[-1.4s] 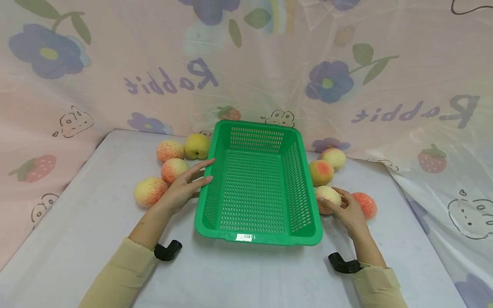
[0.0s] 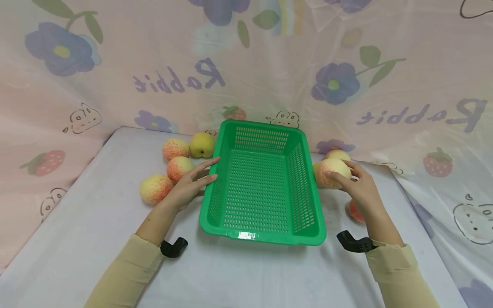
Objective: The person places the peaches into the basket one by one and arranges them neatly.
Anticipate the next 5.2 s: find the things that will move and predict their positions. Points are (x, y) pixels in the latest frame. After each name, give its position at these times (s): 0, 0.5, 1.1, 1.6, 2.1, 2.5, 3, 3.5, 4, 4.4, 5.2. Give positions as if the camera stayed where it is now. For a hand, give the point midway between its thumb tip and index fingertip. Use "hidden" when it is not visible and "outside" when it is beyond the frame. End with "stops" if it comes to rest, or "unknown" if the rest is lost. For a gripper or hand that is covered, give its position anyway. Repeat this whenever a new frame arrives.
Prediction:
pale speckled peach: (334, 174) (319, 159) (298, 142) (280, 136) (263, 135) (255, 137) (244, 144) (240, 148) stops
right hand: (339, 165) (323, 151) (302, 134) (283, 128) (267, 127) (259, 131) (250, 138) (244, 142) (245, 143) (253, 141) (265, 140)

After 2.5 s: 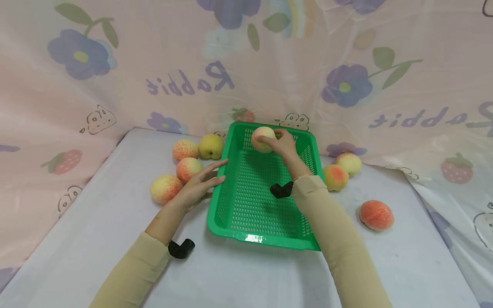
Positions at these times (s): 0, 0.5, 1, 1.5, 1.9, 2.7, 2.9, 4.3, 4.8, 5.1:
pale speckled peach: (263, 139) (253, 145) (248, 150) stops
right hand: (268, 133) (258, 140) (253, 144) (253, 145) (261, 143) (273, 143) (280, 145) (331, 161) (340, 167) (345, 170)

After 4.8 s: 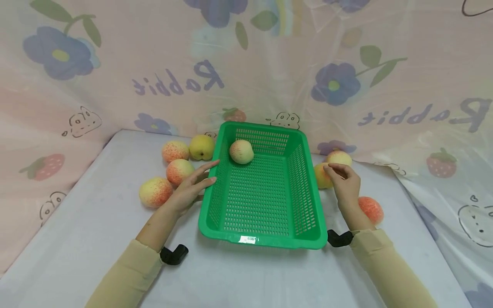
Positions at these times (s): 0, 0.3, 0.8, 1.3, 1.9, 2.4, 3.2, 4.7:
yellow-orange peach: (324, 175) (324, 175) (326, 175) (326, 177) (328, 175) (329, 158) (324, 141) (280, 136)
right hand: (330, 165) (335, 168) (336, 168) (334, 171) (334, 167) (336, 150) (333, 133) (287, 128)

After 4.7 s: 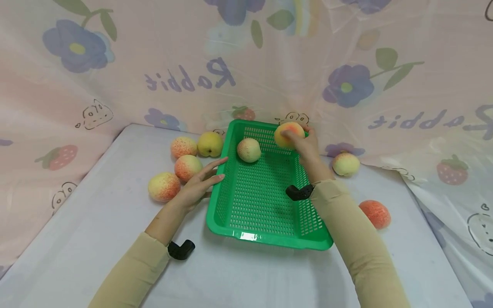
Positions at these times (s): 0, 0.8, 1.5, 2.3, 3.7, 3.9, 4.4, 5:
yellow-orange peach: (290, 136) (278, 147) (272, 155) stops
right hand: (296, 128) (283, 140) (277, 148) (277, 150) (289, 143) (293, 141) (309, 138) (332, 139)

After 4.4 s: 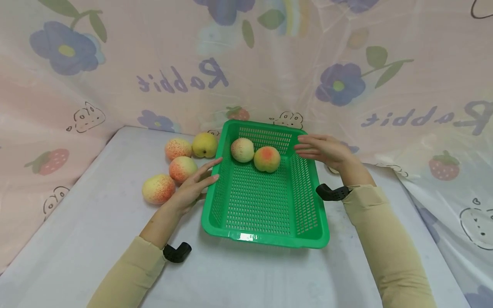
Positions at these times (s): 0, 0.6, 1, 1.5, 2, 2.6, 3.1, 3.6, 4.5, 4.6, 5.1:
pale yellow peach with red blush: (338, 163) (338, 163) (338, 163) (338, 163) (338, 163) (341, 160) (341, 161) (342, 163) (347, 147) (346, 145) (340, 137)
right hand: (303, 137) (326, 137) (333, 141) (342, 146) (350, 147) (349, 151) (347, 153) (347, 157) (352, 139) (352, 137) (344, 128)

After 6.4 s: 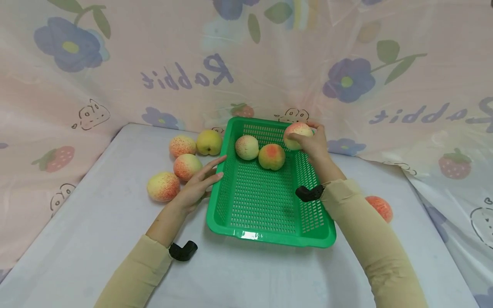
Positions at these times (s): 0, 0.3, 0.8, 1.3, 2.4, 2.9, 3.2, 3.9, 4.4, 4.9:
pale yellow peach with red blush: (298, 136) (295, 140) (292, 142) (290, 150) stops
right hand: (301, 128) (298, 132) (295, 134) (295, 140) (296, 139) (303, 139) (313, 141) (337, 154) (359, 168) (382, 180)

